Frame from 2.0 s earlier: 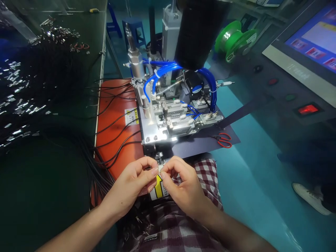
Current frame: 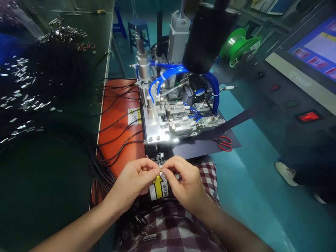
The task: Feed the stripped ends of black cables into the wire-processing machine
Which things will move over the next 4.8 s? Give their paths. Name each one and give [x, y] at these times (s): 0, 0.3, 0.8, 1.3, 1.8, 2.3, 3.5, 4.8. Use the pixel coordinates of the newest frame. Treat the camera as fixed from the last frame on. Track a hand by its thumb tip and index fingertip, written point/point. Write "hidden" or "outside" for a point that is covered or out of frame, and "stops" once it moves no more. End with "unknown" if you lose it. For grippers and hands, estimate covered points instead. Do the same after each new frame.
black cable with stripped coloured wire ends: [160, 171] [162, 171] [161, 168] [161, 169] [163, 172] [163, 165] [163, 154] [163, 155]
left hand: [162, 167]/[158, 174] [164, 168]/[160, 175] [161, 165]/[158, 173] [162, 166]/[160, 171] [166, 171]/[163, 177] [164, 164]/[163, 169] [152, 159]/[162, 155] [154, 163]/[161, 155]
right hand: [165, 170]/[163, 175] [166, 169]/[166, 176] [167, 166]/[165, 168] [164, 167]/[165, 174] [169, 170]/[169, 177] [168, 164]/[168, 169] [167, 153]/[167, 158] [168, 154]/[169, 159]

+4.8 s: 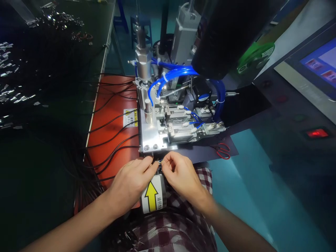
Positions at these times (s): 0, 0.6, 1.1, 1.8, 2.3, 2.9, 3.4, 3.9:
black cable with stripped coloured wire ends: [160, 163] [159, 163] [159, 163] [158, 162] [159, 174] [156, 176] [156, 177] [157, 179]
left hand: [149, 173]/[157, 164] [151, 169]/[157, 165] [150, 170]/[156, 165] [149, 171]/[158, 164] [159, 175]/[160, 177] [159, 177]/[155, 181] [160, 177]/[157, 180] [159, 180]/[154, 181]
right hand: [165, 162]/[165, 168] [165, 160]/[167, 164] [160, 161]/[162, 165] [164, 161]/[164, 166] [164, 174]/[163, 179] [158, 177]/[158, 178] [157, 176]/[160, 179] [166, 169]/[166, 175]

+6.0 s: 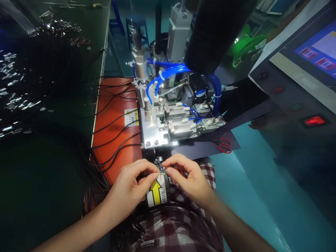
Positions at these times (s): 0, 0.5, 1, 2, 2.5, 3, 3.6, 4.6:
black cable with stripped coloured wire ends: [161, 172] [162, 173] [162, 173] [159, 168] [151, 172] [157, 172] [159, 173] [156, 168]
left hand: [158, 173]/[160, 177] [160, 173]/[160, 176] [160, 173]/[161, 176] [159, 171]/[159, 171] [154, 170]/[151, 175] [158, 171]/[158, 174] [160, 174]/[160, 177] [159, 168]/[157, 171]
right hand: [168, 167]/[164, 165] [166, 168]/[163, 170] [165, 171]/[166, 175] unknown

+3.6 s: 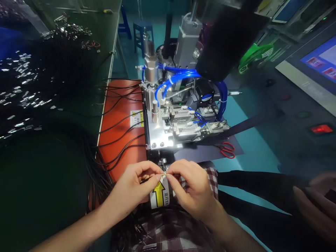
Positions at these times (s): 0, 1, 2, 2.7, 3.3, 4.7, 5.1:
black cable with stripped coloured wire ends: [164, 174] [161, 169] [159, 174] [159, 179] [162, 177] [157, 176] [162, 177]
left hand: [165, 175]/[165, 178] [164, 169]/[162, 172] [163, 173]/[158, 178] [162, 179]/[159, 184] [161, 177]/[163, 184] [154, 177]/[158, 180] [156, 184]/[162, 185]
right hand: [170, 176]/[168, 180] [170, 166]/[168, 166] [179, 175]/[176, 179] [170, 176]/[170, 179] [171, 175]/[167, 179] [158, 183]/[159, 186] [170, 173]/[170, 180]

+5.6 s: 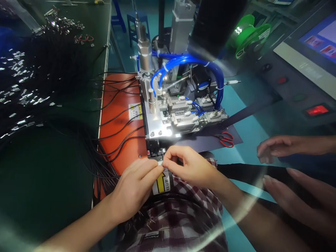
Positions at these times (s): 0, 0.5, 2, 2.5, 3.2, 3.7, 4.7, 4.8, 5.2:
left hand: [157, 174]/[166, 174] [157, 159]/[157, 167] [155, 160]/[156, 169] [155, 161]/[157, 170] [156, 163]/[157, 166] [156, 163]/[158, 167] [158, 162]/[155, 165] [157, 161]/[155, 164] [156, 159]/[157, 164]
right hand: [166, 162]/[167, 169] [160, 163]/[160, 164] [163, 167]/[161, 171] [165, 158]/[164, 162] [165, 162]/[164, 165] [162, 163]/[161, 163] [161, 163]/[163, 172] [160, 163]/[163, 172] [157, 164]/[160, 173]

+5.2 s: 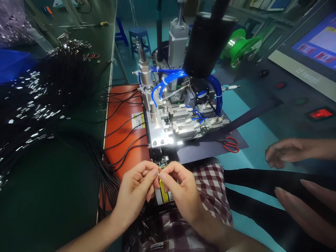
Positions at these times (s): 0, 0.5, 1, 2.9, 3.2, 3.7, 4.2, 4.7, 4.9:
black cable with stripped coloured wire ends: [160, 170] [162, 169] [162, 169] hidden [155, 168] [165, 166] stops
right hand: [161, 173]/[163, 183] [164, 174]/[163, 183] [163, 175]/[163, 184] [167, 179]/[166, 183] [172, 166]/[170, 171] [169, 164]/[168, 169] [170, 167]/[170, 172] [167, 165]/[167, 169] [168, 164]/[167, 170]

